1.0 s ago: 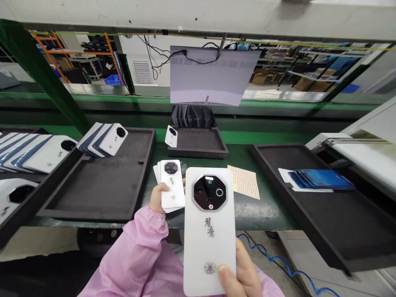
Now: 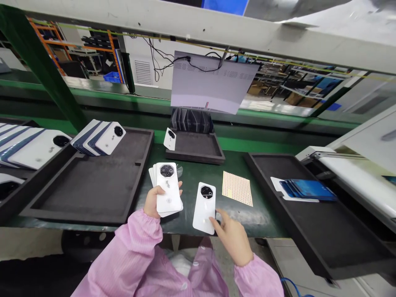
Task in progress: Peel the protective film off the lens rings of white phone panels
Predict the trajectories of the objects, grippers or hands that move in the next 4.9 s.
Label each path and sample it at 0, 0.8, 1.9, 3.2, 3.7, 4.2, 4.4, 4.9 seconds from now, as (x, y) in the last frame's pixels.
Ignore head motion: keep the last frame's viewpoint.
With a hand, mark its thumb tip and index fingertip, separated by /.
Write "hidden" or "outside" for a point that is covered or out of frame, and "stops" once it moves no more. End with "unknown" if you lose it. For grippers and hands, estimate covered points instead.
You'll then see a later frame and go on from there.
white phone back panel: (205, 208) (206, 206) (206, 206) (206, 206) (202, 205) (222, 206) (217, 153) (165, 140)
small stack of white phone panels: (166, 189) (172, 199) (176, 196) (176, 195) (175, 196) (168, 195) (165, 193) (162, 194)
left hand: (166, 193)/(176, 179) (165, 206)/(189, 191) (171, 205)/(189, 185) (173, 204)/(188, 184) (171, 205)/(187, 184) (166, 200)/(180, 178) (164, 197)/(176, 177) (160, 195)/(171, 175)
right hand: (212, 217)/(215, 209) (201, 185)/(197, 185) (218, 182)/(217, 183) (209, 186)/(208, 187) (207, 202)/(205, 185) (235, 226)/(231, 204) (230, 162)/(225, 154) (165, 143)/(167, 140)

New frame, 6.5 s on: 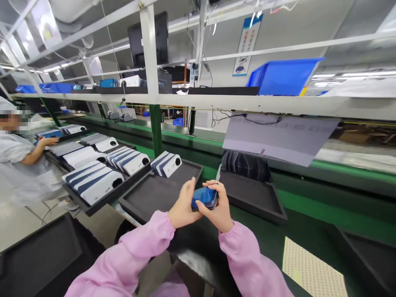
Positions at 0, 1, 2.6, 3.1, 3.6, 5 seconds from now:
small stack of white phone panels: (205, 199) (175, 162) hidden hidden hidden (179, 159)
stack of blue-backed white phone panels: outside outside outside outside outside (221, 206)
left hand: (202, 211)/(196, 179) (176, 168)/(174, 165) unknown
right hand: (200, 200)/(210, 188) (192, 162)/(199, 160) outside outside outside outside

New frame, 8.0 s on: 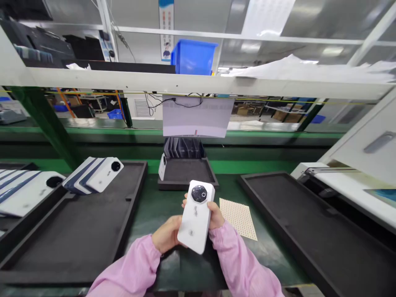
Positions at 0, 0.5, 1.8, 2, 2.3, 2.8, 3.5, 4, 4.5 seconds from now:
stack of blue-backed white phone panels: (196, 216) (194, 223) (189, 210) (189, 210) (190, 211) (192, 213) (191, 216) (195, 226) (192, 214)
left hand: (184, 219)/(197, 220) (184, 221)/(207, 229) (176, 211)/(195, 211) (171, 206)/(194, 209) (190, 229)/(195, 217) (193, 242)/(197, 220) (190, 241)/(199, 236) (189, 251)/(204, 239) (192, 224)/(195, 218)
right hand: (205, 205)/(188, 194) (207, 210)/(187, 190) (197, 199)/(197, 188) (197, 199)/(197, 192) (198, 201)/(198, 187) (202, 211)/(202, 187) (204, 228)/(198, 196) (201, 224)/(183, 202) (198, 202)/(195, 192)

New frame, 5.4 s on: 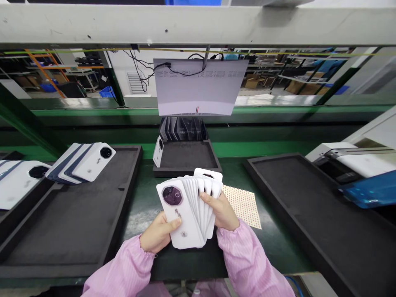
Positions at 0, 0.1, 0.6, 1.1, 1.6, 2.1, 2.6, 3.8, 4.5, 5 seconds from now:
stack of blue-backed white phone panels: (189, 210) (189, 210) (188, 205) (186, 207) (188, 209) (187, 211) (187, 204) stops
left hand: (183, 221)/(190, 211) (182, 218)/(189, 209) (177, 212)/(183, 203) (179, 217)/(186, 207) (179, 226)/(188, 218) (178, 225)/(188, 216) (172, 208)/(172, 195) (169, 208)/(166, 188) (168, 206)/(166, 190) (168, 211)/(165, 193)
right hand: (202, 193)/(198, 178) (202, 193)/(198, 181) (202, 192)/(199, 181) (194, 208)/(191, 192) (198, 217)/(192, 200) (195, 217)/(190, 198) (190, 204)/(192, 185) (205, 197)/(198, 184) (202, 195)/(197, 187) (206, 201)/(201, 187)

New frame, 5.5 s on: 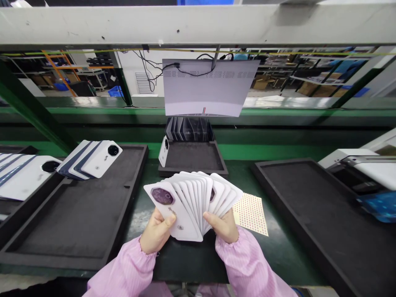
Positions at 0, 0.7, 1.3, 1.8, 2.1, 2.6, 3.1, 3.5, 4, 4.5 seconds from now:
stack of blue-backed white phone panels: (192, 205) (189, 204) (197, 203) (194, 201) (195, 205) (194, 225) (164, 208) (167, 214) (184, 218) (180, 209)
left hand: (173, 215)/(171, 197) (177, 211)/(174, 193) (187, 220)/(178, 194) (195, 226)/(187, 199) (188, 230)/(188, 202) (174, 218)/(191, 217) (180, 234)/(180, 212) (170, 225)/(188, 212) (180, 223)/(186, 204) (174, 216)/(178, 198)
right hand: (205, 211)/(205, 188) (202, 200)/(200, 188) (188, 220)/(187, 194) (185, 218)/(188, 201) (191, 213)/(189, 197) (209, 217)/(202, 198) (175, 216)/(169, 211) (193, 203)/(193, 207) (188, 203)/(184, 200) (197, 198)/(197, 190)

